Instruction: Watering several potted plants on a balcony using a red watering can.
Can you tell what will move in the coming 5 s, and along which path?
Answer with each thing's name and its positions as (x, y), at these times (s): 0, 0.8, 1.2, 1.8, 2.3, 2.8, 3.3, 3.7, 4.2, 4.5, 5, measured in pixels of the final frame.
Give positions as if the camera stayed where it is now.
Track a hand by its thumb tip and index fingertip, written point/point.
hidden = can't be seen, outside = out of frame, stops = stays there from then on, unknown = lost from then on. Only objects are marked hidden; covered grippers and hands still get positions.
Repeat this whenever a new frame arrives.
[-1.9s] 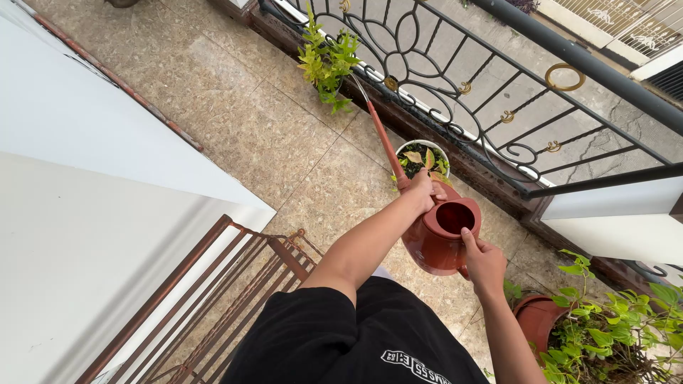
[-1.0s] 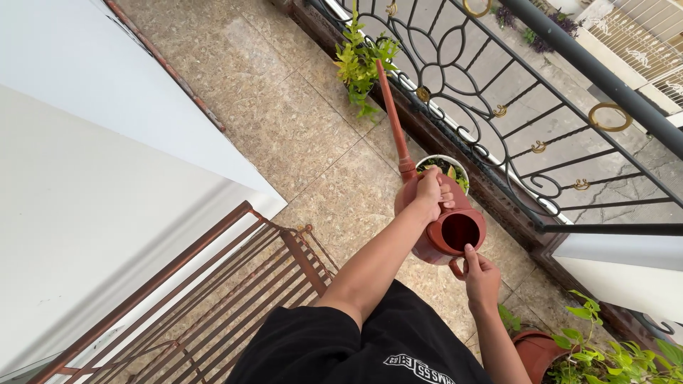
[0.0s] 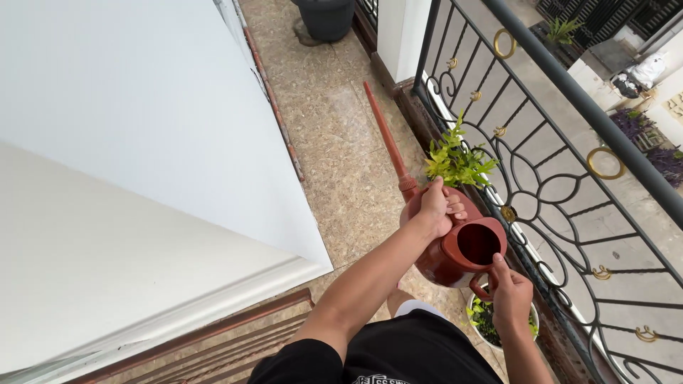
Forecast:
red watering can: (450, 238) (357, 48) outside outside outside outside outside outside outside outside outside
left hand: (437, 177)/(445, 192) (344, 14)/(349, 19) outside outside outside outside outside outside outside outside outside
right hand: (501, 257)/(490, 278) (385, 61)/(386, 77) outside outside outside outside outside outside outside outside outside

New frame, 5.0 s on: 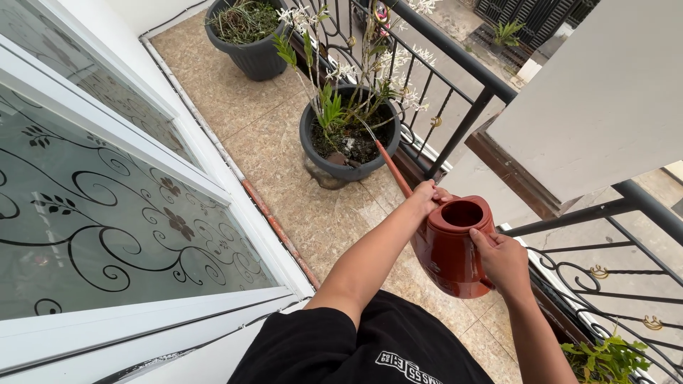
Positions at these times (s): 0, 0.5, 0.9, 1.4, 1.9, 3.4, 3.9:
red watering can: (454, 243) (445, 240) (433, 242) (421, 250) (437, 263) (484, 306) (486, 306)
left hand: (435, 178)/(432, 188) (426, 179)/(424, 187) (414, 182)/(411, 189) (403, 194)/(394, 199) (414, 201)/(412, 210) (457, 236)/(454, 246) (466, 236)/(465, 245)
right hand: (472, 231)/(477, 241) (463, 229)/(468, 239) (447, 232)/(452, 241) (433, 239)/(438, 245) (452, 253)/(456, 260) (507, 299)/(511, 309) (510, 300)/(515, 313)

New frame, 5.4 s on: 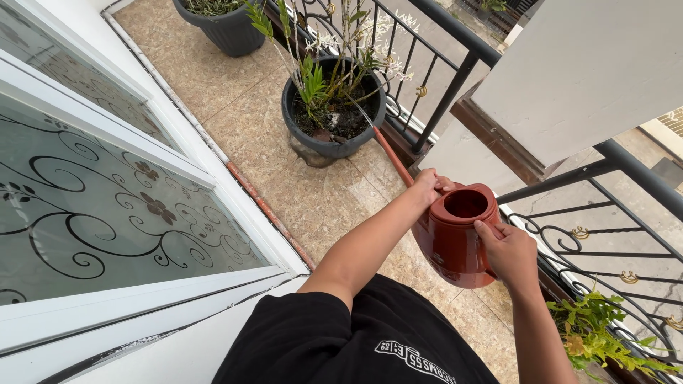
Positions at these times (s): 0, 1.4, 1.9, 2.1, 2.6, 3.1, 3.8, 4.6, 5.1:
red watering can: (457, 231) (493, 278) (522, 289) (529, 286) (520, 263) (436, 197) (371, 144) (276, 34) outside
left hand: (439, 171)/(431, 178) (464, 210)/(458, 220) (483, 214)/(483, 226) (490, 209)/(490, 222) (484, 184)/(487, 199) (424, 138)/(429, 148) (369, 95)/(372, 107) outside/(262, 1) outside
right hand: (476, 224)/(482, 233) (521, 274)/(529, 282) (558, 287)/(566, 292) (569, 282)/(574, 286) (558, 260)/(563, 263) (466, 207)/(461, 220) (399, 157)/(396, 181) (299, 52)/(298, 55) outside

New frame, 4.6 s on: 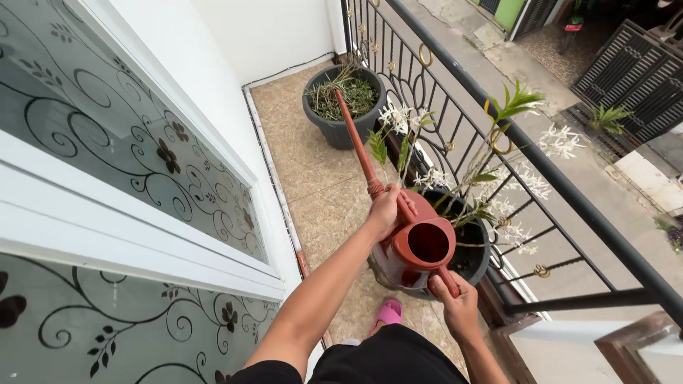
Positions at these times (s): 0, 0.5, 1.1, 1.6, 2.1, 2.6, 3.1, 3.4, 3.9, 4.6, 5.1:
red watering can: (411, 241) (380, 168) (344, 125) (339, 117) (335, 113) (329, 112) (338, 123) (346, 128) (355, 128) (361, 107) (352, 90)
left hand: (395, 183)/(404, 197) (373, 129)/(377, 140) (350, 97)/(353, 108) (349, 95)/(356, 102) (346, 93)/(354, 104) (338, 94)/(339, 100) (348, 108)/(354, 115) (359, 112)/(366, 121) (374, 111)/(379, 121) (377, 89)/(383, 99) (363, 70)/(371, 78)
right hand: (436, 279)/(432, 277) (404, 180)/(400, 190) (354, 121)/(350, 134) (334, 86)/(338, 96) (323, 76)/(327, 90) (317, 74)/(323, 87) (324, 83)/(332, 94) (332, 84)/(336, 101) (338, 83)/(343, 97) (340, 65)/(348, 79) (333, 50)/(342, 64)

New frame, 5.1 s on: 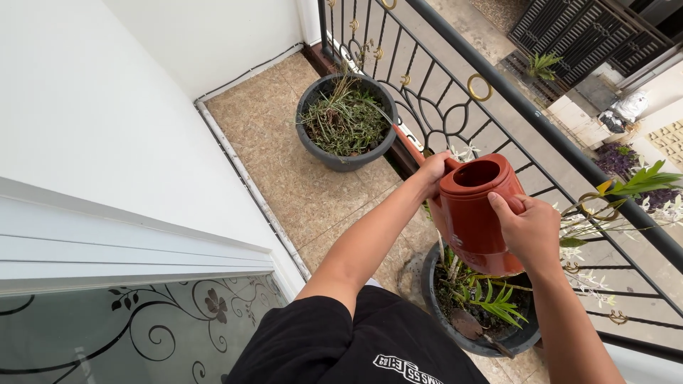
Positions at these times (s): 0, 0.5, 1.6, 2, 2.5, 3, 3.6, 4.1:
red watering can: (477, 211) (460, 210) (491, 221) (480, 222) (486, 240) (501, 247) (485, 231) (491, 242)
left hand: (449, 150)/(466, 164) (425, 155)/(444, 166) (460, 161)/(479, 174) (445, 164)/(467, 175) (448, 183)/(465, 195) (470, 186)/(482, 199) (450, 171)/(468, 183) (458, 185)/(474, 197)
right hand: (493, 196)/(501, 210) (474, 198)/(480, 199) (510, 211)/(518, 215) (501, 212)/(511, 232) (507, 228)/(514, 233) (520, 240)/(526, 247) (503, 228)/(512, 237) (503, 234)/(514, 242)

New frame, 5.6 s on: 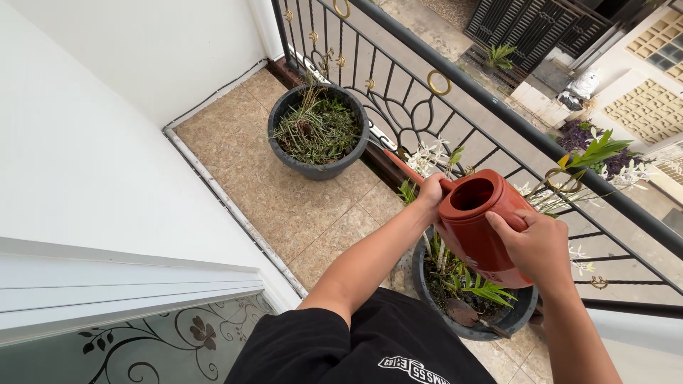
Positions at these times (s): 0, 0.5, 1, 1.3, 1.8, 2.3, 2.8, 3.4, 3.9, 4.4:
red watering can: (482, 225) (479, 207) (474, 220) (488, 215) (497, 195) (478, 170) (461, 181) (496, 185) (465, 171) (472, 194)
left hand: (443, 172)/(452, 182) (433, 154)/(444, 162) (427, 172)/(445, 180) (439, 167)/(453, 176) (436, 154)/(449, 161) (420, 136)/(426, 143) (403, 148)/(413, 155) (440, 143)/(447, 151) (408, 132)/(414, 141) (418, 159)/(424, 167)
right hand: (490, 215)/(502, 223) (489, 201)/(502, 209) (481, 211)/(493, 214) (489, 203)/(505, 199) (481, 188)/(497, 184) (461, 171)/(476, 170) (448, 178)/(462, 175) (476, 178)/(496, 182) (453, 172)/(472, 172) (461, 190)/(476, 189)

